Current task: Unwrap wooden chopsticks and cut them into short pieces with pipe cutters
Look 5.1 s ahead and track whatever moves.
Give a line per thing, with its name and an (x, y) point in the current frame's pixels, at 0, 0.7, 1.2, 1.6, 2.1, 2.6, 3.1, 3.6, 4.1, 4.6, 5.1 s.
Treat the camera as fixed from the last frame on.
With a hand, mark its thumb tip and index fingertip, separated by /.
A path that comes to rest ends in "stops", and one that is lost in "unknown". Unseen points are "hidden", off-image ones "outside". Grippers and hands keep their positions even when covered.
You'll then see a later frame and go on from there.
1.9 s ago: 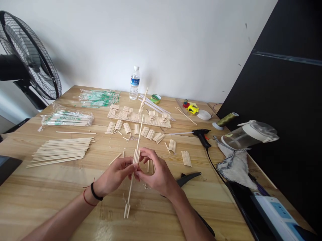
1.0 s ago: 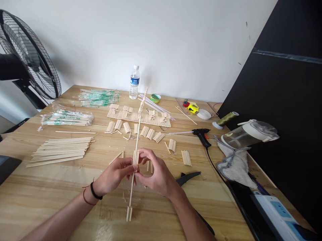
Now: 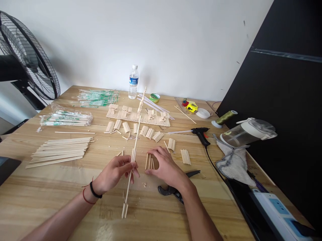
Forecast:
chopstick measuring jig with short sticks glued at both ends: (129, 183) (128, 183) (128, 183) (128, 183) (128, 183) (128, 183) (128, 183) (128, 183) (128, 183) (126, 184) (119, 182)
left hand: (138, 163)/(138, 175) (139, 163)/(138, 175) (138, 163)/(137, 175) (138, 163)/(137, 175) (138, 163)/(137, 175) (138, 163)/(136, 175) (138, 163)/(137, 175) (138, 163)/(136, 175) (139, 162)/(137, 174) (138, 163)/(136, 172) (134, 162)/(133, 169)
right hand: (147, 171)/(145, 154) (147, 169)/(145, 153) (156, 175)/(151, 158) (155, 174)/(150, 159) (153, 174)/(149, 158) (152, 173)/(149, 158) (151, 172)/(149, 157) (150, 171)/(149, 155) (150, 171)/(148, 155) (153, 155)/(152, 152) (187, 211)/(174, 175)

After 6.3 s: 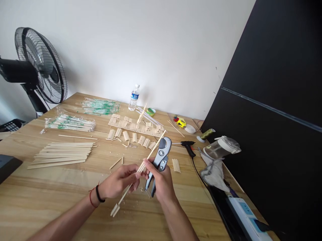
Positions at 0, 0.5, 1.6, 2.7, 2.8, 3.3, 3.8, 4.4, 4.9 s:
grey and black pipe cutters: (159, 164) (162, 161) (178, 164) (150, 164) (149, 162) (149, 160) (144, 173) (144, 178) (145, 176)
chopstick measuring jig with short sticks glued at both ends: (129, 188) (131, 185) (130, 168) (136, 167) (136, 165) (128, 161) (109, 181) stops
bare wooden chopstick: (152, 151) (155, 151) (152, 146) (157, 152) (153, 149) (147, 151) (141, 153) (144, 154) (145, 154)
left hand: (143, 174)/(146, 180) (142, 176)/(149, 177) (136, 164)/(133, 179) (137, 168)/(134, 181) (136, 166)/(132, 179) (130, 159)/(127, 166) (140, 172)/(143, 163) (141, 174)/(144, 169) (139, 171)/(143, 168)
right hand: (145, 159)/(147, 163) (147, 159)/(148, 163) (164, 162)/(158, 164) (156, 169)/(151, 163) (153, 167)/(151, 163) (151, 164)/(154, 164) (143, 174)/(145, 172) (141, 177)/(144, 177) (142, 176)/(146, 175)

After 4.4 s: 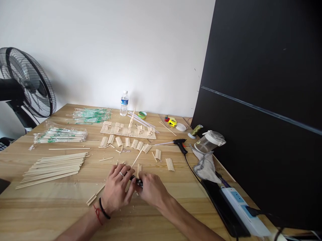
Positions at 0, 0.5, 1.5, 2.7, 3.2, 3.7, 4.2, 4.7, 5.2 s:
grey and black pipe cutters: (137, 181) (138, 180) (153, 163) (169, 155) (168, 155) (163, 158) (160, 159) (158, 160) (157, 160)
chopstick measuring jig with short sticks glued at both ends: (102, 189) (102, 189) (102, 189) hidden hidden (120, 184) (127, 188) (130, 186) (131, 186)
bare wooden chopstick: (137, 158) (138, 158) (143, 165) (159, 158) (158, 158) (153, 161) (147, 165) stops
left hand: (133, 178)/(137, 173) (132, 176)/(135, 172) (131, 182)/(138, 183) (134, 163)/(133, 172) (130, 161)/(127, 165) (136, 165)/(132, 172) (144, 177)/(143, 174) (143, 175)/(145, 175) (143, 174)/(146, 175)
right hand: (135, 181)/(139, 181) (137, 180)/(140, 179) (143, 159)/(142, 165) (162, 149)/(158, 156) (160, 150)/(156, 157) (154, 155)/(152, 159) (149, 159)/(148, 161) (147, 161)/(146, 162) (146, 162)/(147, 159)

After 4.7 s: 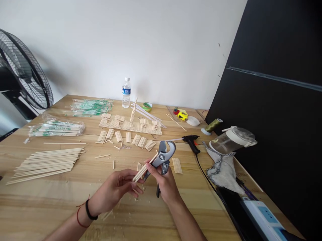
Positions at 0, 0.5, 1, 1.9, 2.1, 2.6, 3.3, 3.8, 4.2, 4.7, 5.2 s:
grey and black pipe cutters: (161, 162) (160, 162) (158, 164) (147, 172) (147, 173) (141, 167) (141, 164) (131, 172) (133, 173) (127, 175) (146, 161)
chopstick measuring jig with short sticks glued at both ends: (123, 193) (124, 193) (123, 195) (132, 177) (131, 176) (126, 171) (99, 183) stops
bare wooden chopstick: (146, 167) (146, 167) (145, 166) (148, 168) (148, 168) (142, 162) (135, 161) (126, 152) (125, 152) (128, 158) (132, 165)
left hand: (140, 182)/(144, 179) (139, 180)/(144, 180) (140, 181)/(137, 190) (132, 178)/(128, 191) (132, 179)/(129, 191) (129, 176)/(131, 180) (120, 161)/(122, 152) (123, 168)/(127, 158) (121, 169)/(126, 164) (107, 160)/(116, 153) (125, 173)/(132, 180)
right hand: (147, 163)/(146, 163) (145, 165)/(147, 159) (143, 167)/(144, 164) (154, 170)/(146, 162) (157, 168)/(147, 161) (147, 171)/(144, 169) (145, 170)/(145, 168) (129, 171)/(131, 171) (131, 170)/(133, 173) (133, 177)/(131, 179) (132, 166)/(132, 169)

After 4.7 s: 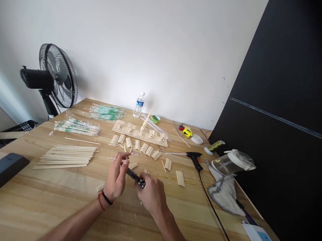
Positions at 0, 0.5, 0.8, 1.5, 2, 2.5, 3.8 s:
grey and black pipe cutters: (136, 177) (157, 167) (161, 167) (173, 164) (175, 163) (173, 162) (164, 169)
bare wooden chopstick: (140, 161) (144, 168) (148, 169) (160, 167) (164, 165) (163, 165) (158, 178)
left hand: (126, 159)/(132, 155) (139, 174)/(144, 181) (143, 177)/(151, 180) (122, 182)/(125, 181) (122, 181)/(121, 184) (138, 171)/(137, 176) (143, 182)/(151, 170)
right hand: (141, 180)/(140, 182) (145, 168)/(143, 173) (150, 168)/(148, 174) (163, 162)/(161, 167) (166, 161)/(165, 166) (166, 161)/(165, 166) (159, 174)/(166, 180)

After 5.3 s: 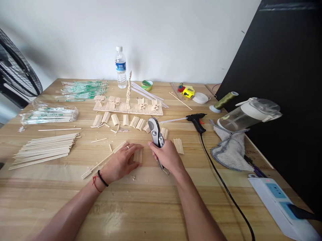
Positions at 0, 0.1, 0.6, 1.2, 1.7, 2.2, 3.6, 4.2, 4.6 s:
grey and black pipe cutters: (158, 139) (158, 139) (157, 139) (156, 139) (157, 138) (156, 138) (150, 145) (168, 138) (169, 137)
chopstick measuring jig with short sticks glued at both ends: (104, 161) (104, 161) (104, 161) (104, 161) (104, 161) (104, 161) hidden (112, 153) (106, 156)
bare wooden chopstick: hidden hidden hidden hidden hidden hidden (134, 140) (145, 145) (146, 143)
left hand: (138, 162)/(145, 148) (138, 162)/(145, 148) (138, 162)/(145, 149) (135, 163)/(145, 146) (118, 140)/(118, 139) (65, 148)/(65, 148) (129, 148)/(127, 151) (119, 148)/(115, 147) (120, 143)/(120, 153)
right hand: (148, 143)/(154, 151) (149, 142)/(155, 150) (148, 142)/(153, 150) (148, 142)/(154, 151) (148, 140)/(153, 149) (146, 139)/(152, 150) (133, 147)/(130, 150) (156, 132)/(158, 135) (156, 132)/(158, 135)

